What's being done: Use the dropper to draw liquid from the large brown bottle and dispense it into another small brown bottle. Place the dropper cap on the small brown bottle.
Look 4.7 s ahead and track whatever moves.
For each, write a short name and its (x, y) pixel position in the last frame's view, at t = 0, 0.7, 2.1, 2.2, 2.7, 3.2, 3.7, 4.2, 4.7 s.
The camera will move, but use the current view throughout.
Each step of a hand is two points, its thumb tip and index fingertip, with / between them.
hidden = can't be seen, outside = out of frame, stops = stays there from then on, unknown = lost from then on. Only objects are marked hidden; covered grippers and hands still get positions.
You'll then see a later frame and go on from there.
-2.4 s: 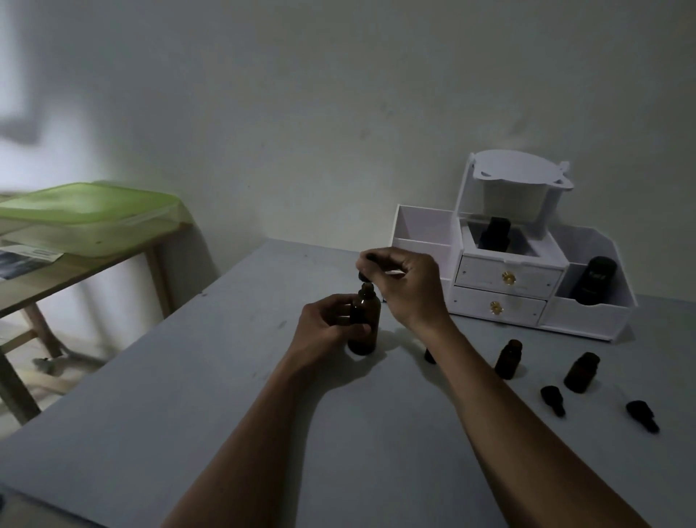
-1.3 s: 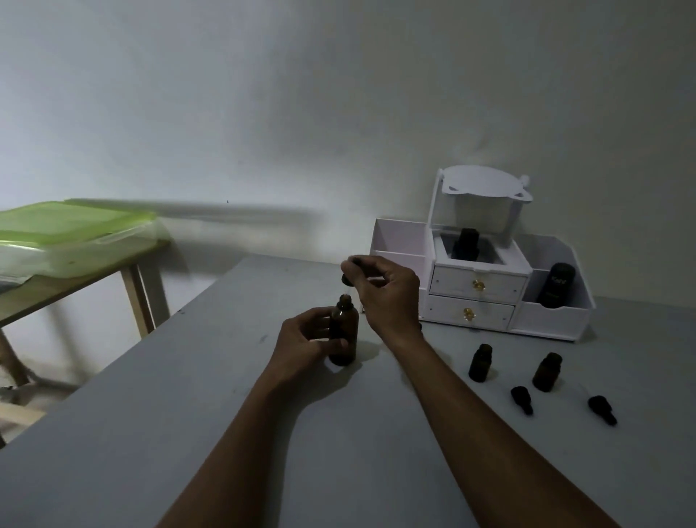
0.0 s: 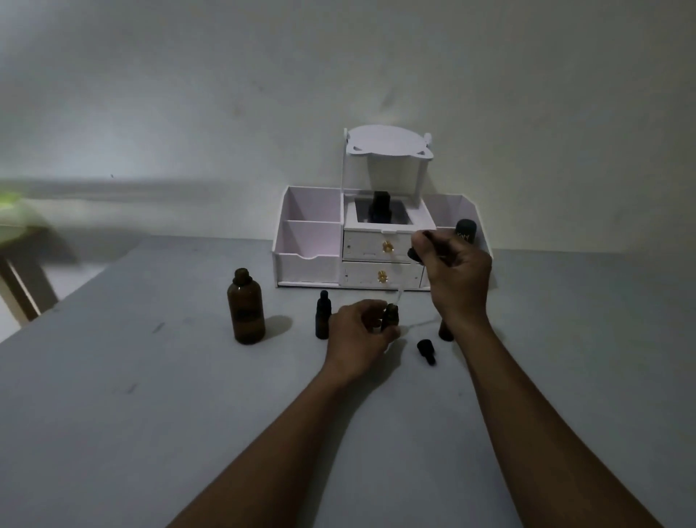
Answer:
large black-capped glass dropper: (416, 251) (412, 259) (257, 222) (248, 225) (241, 270) stops
small black dropper cap: (426, 349) (426, 349) (426, 349) (426, 349) (426, 349) (426, 349) (430, 338) (415, 279) (411, 285)
left hand: (401, 327)/(387, 301) (393, 326)/(387, 303) (247, 320)/(244, 285) (247, 321)/(244, 286) (252, 314)/(241, 281) (341, 330)/(339, 311) (400, 325)/(379, 290) (393, 323)/(387, 301) (394, 323)/(387, 301)
right hand: (418, 234)/(420, 228) (411, 240)/(413, 238) (254, 210)/(261, 201) (246, 212)/(251, 201) (232, 258)/(239, 245) (402, 302)/(405, 288) (421, 338)/(425, 322) (400, 279)/(407, 269) (398, 288)/(402, 268)

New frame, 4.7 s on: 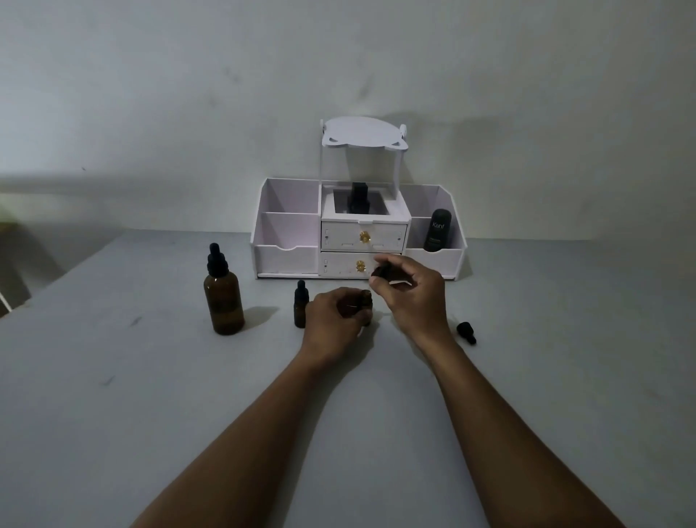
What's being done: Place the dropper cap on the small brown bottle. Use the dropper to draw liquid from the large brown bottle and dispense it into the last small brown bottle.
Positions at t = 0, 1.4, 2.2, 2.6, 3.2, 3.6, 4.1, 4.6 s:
small black dropper cap: (385, 272) (368, 289) stops
left hand: (370, 310)/(364, 289) (369, 310)/(368, 296) (372, 313)/(371, 296) (374, 316)/(374, 301) (370, 313)/(369, 295) (351, 325)/(342, 298) (195, 274)/(191, 261) (223, 313)/(214, 281)
right hand: (373, 275)/(377, 256) (358, 285)/(369, 268) (361, 284)/(370, 269) (356, 286)/(368, 275) (363, 290)/(366, 276) (359, 276)/(368, 253) (237, 236)/(244, 222) (205, 246)/(209, 243)

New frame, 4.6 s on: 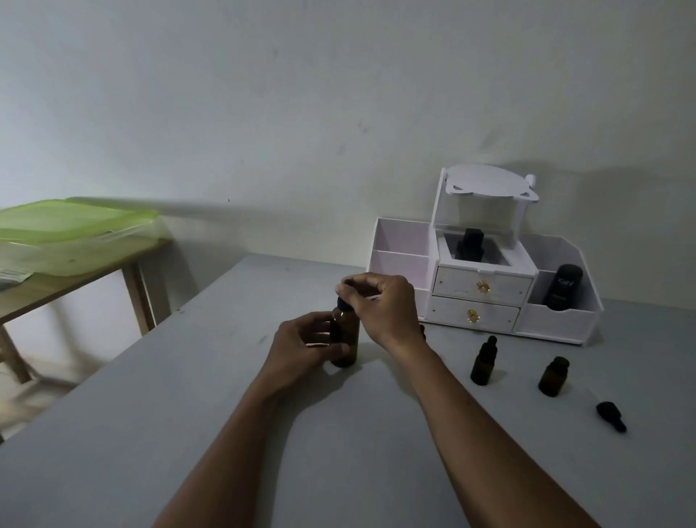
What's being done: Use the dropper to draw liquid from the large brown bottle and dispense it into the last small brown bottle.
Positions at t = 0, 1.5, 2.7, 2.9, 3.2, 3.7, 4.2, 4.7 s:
large black-capped glass dropper: (346, 300) (601, 294) (594, 310) (629, 298) (570, 282) (402, 243) (365, 259) (346, 300)
left hand: (345, 349)/(337, 315) (568, 375)/(538, 331) (566, 389)/(557, 357) (577, 393)/(551, 347) (469, 347)/(463, 316) (345, 333)/(336, 302) (348, 342)/(346, 313) (347, 342)/(345, 314)
right hand: (341, 284)/(343, 281) (606, 271)/(606, 271) (599, 292)/(600, 292) (636, 280)/(643, 276) (578, 267)/(584, 260) (406, 230)/(407, 225) (364, 244)/(367, 239) (341, 285)/(341, 286)

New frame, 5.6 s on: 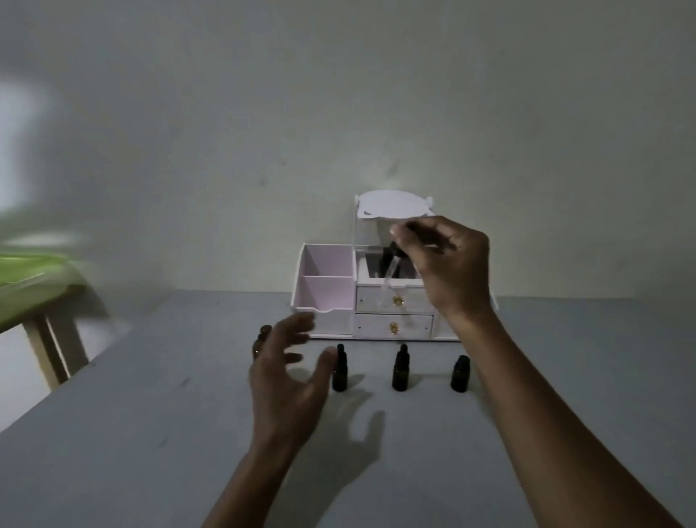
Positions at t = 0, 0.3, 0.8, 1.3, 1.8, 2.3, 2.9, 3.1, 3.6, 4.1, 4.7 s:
large black-capped glass dropper: (399, 247) (485, 286) (495, 308) (495, 310) (489, 314) (484, 316) (396, 272) (327, 269) (286, 282) (266, 319) (267, 318)
left hand: (333, 349)/(315, 318) (464, 377)/(451, 345) (475, 376)/(456, 347) (471, 379)/(461, 355) (469, 380)/(461, 357) (469, 379)/(458, 354) (350, 334)/(339, 312) (255, 318)/(242, 302) (268, 367)/(269, 343) stops
right hand: (397, 228)/(399, 228) (484, 272)/(485, 270) (493, 292)/(495, 291) (493, 294)/(496, 294) (488, 297)/(491, 303) (480, 300)/(485, 299) (396, 253)/(400, 253) (327, 253)/(333, 251) (283, 268)/(288, 267) (256, 306)/(262, 303) (260, 305)/(262, 306)

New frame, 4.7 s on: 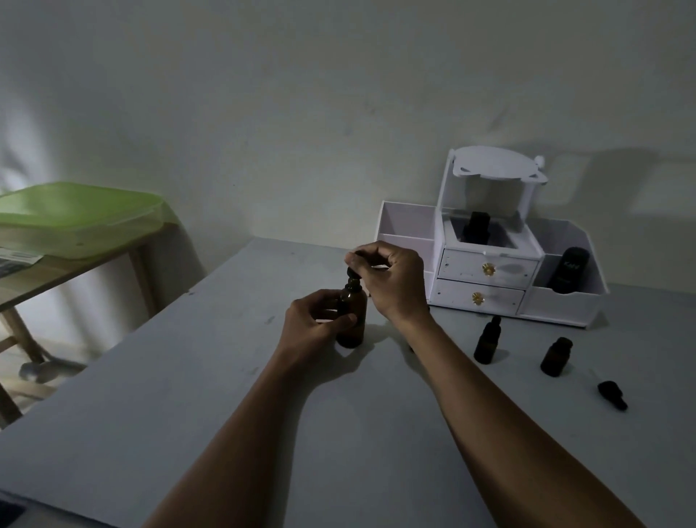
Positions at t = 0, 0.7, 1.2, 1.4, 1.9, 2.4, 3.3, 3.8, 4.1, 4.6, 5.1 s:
large black-capped glass dropper: (355, 269) (549, 214) (630, 280) (622, 284) (613, 289) (603, 297) (638, 286) (477, 228) (398, 221) (365, 241) (353, 279)
left hand: (353, 317)/(353, 295) (506, 293)/(502, 277) (577, 354)/(558, 328) (578, 360)/(553, 329) (562, 360)/(560, 340) (564, 360)/(566, 342) (579, 362)/(557, 328) (343, 269)/(334, 253) (353, 315)/(356, 299) (350, 311)/(352, 297) (349, 301)/(338, 276)
right hand: (349, 255)/(350, 257) (559, 195)/(560, 190) (637, 259)/(638, 256) (628, 262)/(630, 263) (617, 270)/(619, 271) (608, 277)/(610, 285) (648, 268)/(653, 269) (484, 216)/(491, 209) (400, 205)/(405, 202) (365, 227)/(369, 220) (362, 265)/(371, 246)

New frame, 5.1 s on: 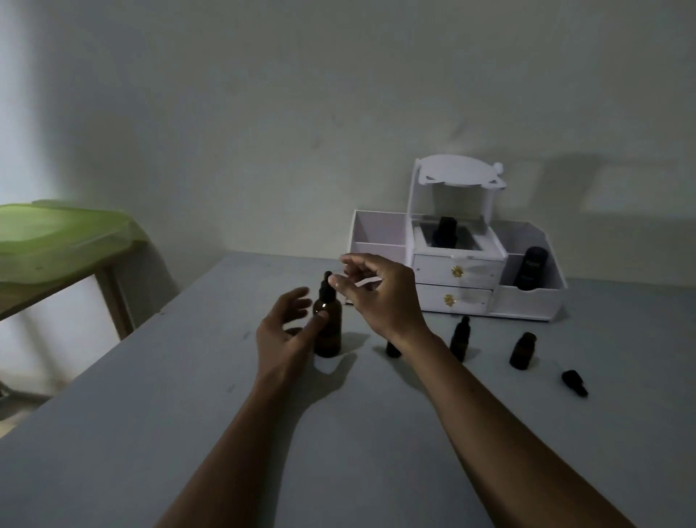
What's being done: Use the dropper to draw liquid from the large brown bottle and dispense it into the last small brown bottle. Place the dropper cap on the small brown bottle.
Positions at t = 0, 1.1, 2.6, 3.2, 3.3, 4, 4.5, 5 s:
small black dropper cap: (573, 381) (584, 361) (537, 336) (535, 335) (538, 335) (535, 337) (538, 337) (541, 338)
left hand: (324, 312)/(312, 288) (546, 355)/(516, 317) (527, 352)/(532, 340) (528, 353)/(533, 341) (528, 354)/(534, 341) (529, 353)/(530, 338) (528, 354)/(529, 339) (532, 371)/(516, 341)
right hand: (334, 276)/(342, 256) (574, 364)/(581, 346) (525, 337)/(533, 323) (529, 336)/(530, 321) (523, 334)/(533, 322) (531, 344)/(530, 327) (527, 341)/(528, 324) (543, 324)/(549, 301)

